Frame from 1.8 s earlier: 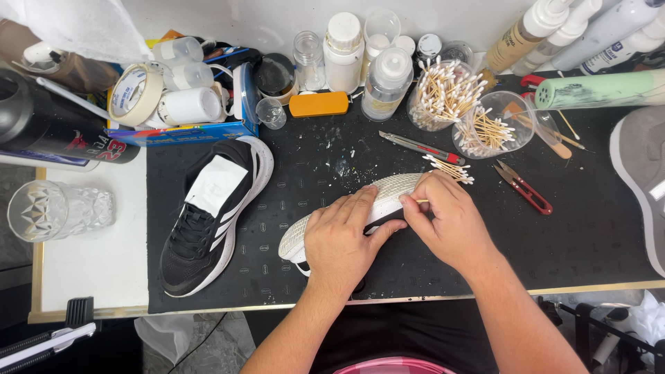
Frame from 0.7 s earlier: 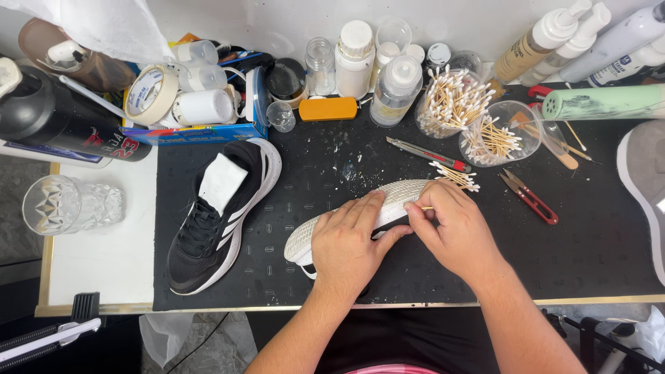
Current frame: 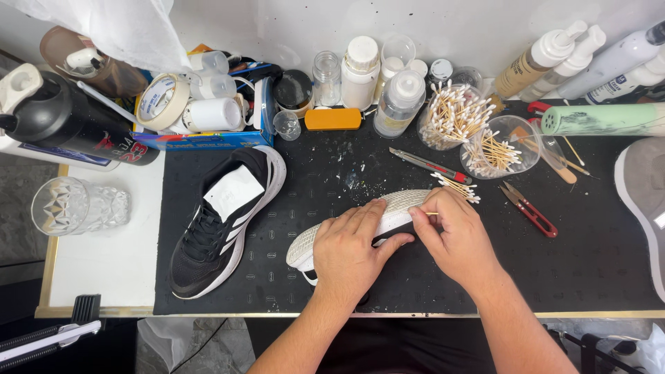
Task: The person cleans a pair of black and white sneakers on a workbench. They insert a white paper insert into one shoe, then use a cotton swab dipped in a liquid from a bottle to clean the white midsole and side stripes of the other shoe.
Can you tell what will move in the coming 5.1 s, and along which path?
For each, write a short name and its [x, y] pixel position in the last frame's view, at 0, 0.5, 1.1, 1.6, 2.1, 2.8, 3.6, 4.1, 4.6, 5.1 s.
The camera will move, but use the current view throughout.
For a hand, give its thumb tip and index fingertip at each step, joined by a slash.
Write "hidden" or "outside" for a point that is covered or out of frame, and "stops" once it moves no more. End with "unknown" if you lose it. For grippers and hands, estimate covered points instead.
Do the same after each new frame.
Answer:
wooden cotton swab: [429, 214] [424, 216] [421, 215] stops

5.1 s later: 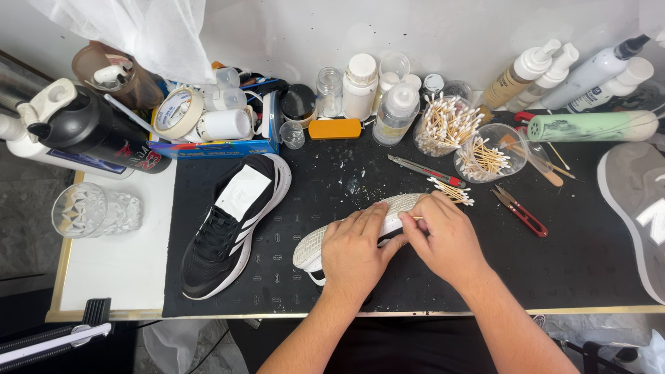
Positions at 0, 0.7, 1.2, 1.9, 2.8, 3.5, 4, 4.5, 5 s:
black sneaker with white stripes and sole: [375, 235] [375, 235] [375, 235] [376, 232] [398, 244] [372, 240] [368, 237] stops
wooden cotton swab: [418, 218] [413, 222] [413, 219] [449, 212] [480, 219] [424, 226] [412, 230] [411, 230] [403, 233]
left hand: [407, 237]/[381, 205] [404, 233]/[382, 204] [409, 237]/[375, 194] [400, 260]/[377, 196] [424, 279]/[389, 219] [396, 265]/[373, 205] stops
right hand: [399, 220]/[414, 223] [397, 221]/[414, 224] [397, 219]/[413, 222] [446, 207]/[449, 216] [482, 214]/[478, 223] [411, 222]/[419, 221] [401, 218]/[408, 222] [400, 219]/[407, 225] [393, 222]/[402, 230]

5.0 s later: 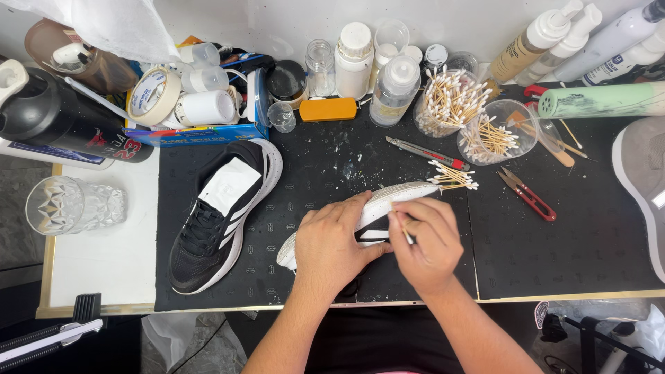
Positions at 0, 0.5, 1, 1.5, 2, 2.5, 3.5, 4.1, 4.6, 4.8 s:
black sneaker with white stripes and sole: [363, 228] [362, 227] [367, 226] [367, 231] [362, 235] [362, 227] [374, 212] [338, 230] [348, 220] [349, 217]
wooden cotton swab: [401, 223] [389, 226] [415, 220] hidden hidden hidden hidden hidden hidden hidden
left hand: [392, 252]/[368, 194] [387, 243]/[369, 193] [392, 251]/[368, 195] [371, 265]/[341, 201] [338, 281]/[300, 223] [386, 248]/[363, 178] [365, 249]/[346, 204] [369, 260]/[392, 195] [385, 254]/[399, 188] [392, 242]/[396, 185]
right hand: [390, 212]/[399, 221] [382, 214]/[389, 223] [403, 211]/[411, 218] [492, 159]/[492, 154] [484, 124]/[468, 116] [474, 150]/[458, 136] [444, 207]/[440, 180] [444, 181]/[444, 170] [474, 195]/[484, 179] [477, 192]/[484, 184]

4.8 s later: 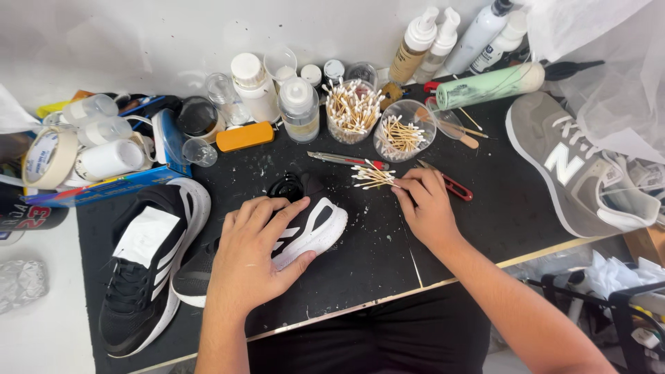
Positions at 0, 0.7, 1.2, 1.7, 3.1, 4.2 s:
wooden cotton swab: [393, 183] [355, 153] [316, 90] [335, 188] [339, 214] [350, 185]
left hand: [313, 256]/[304, 201] [304, 245]/[294, 194] [300, 243]/[290, 197] [292, 235]/[289, 199] [298, 235]/[291, 201] [268, 228]/[262, 206]
right hand: [395, 189]/[398, 181] [366, 165]/[376, 163] [324, 91]/[337, 93] [340, 185]/[338, 171] [337, 219]/[336, 210] [353, 187]/[350, 183]

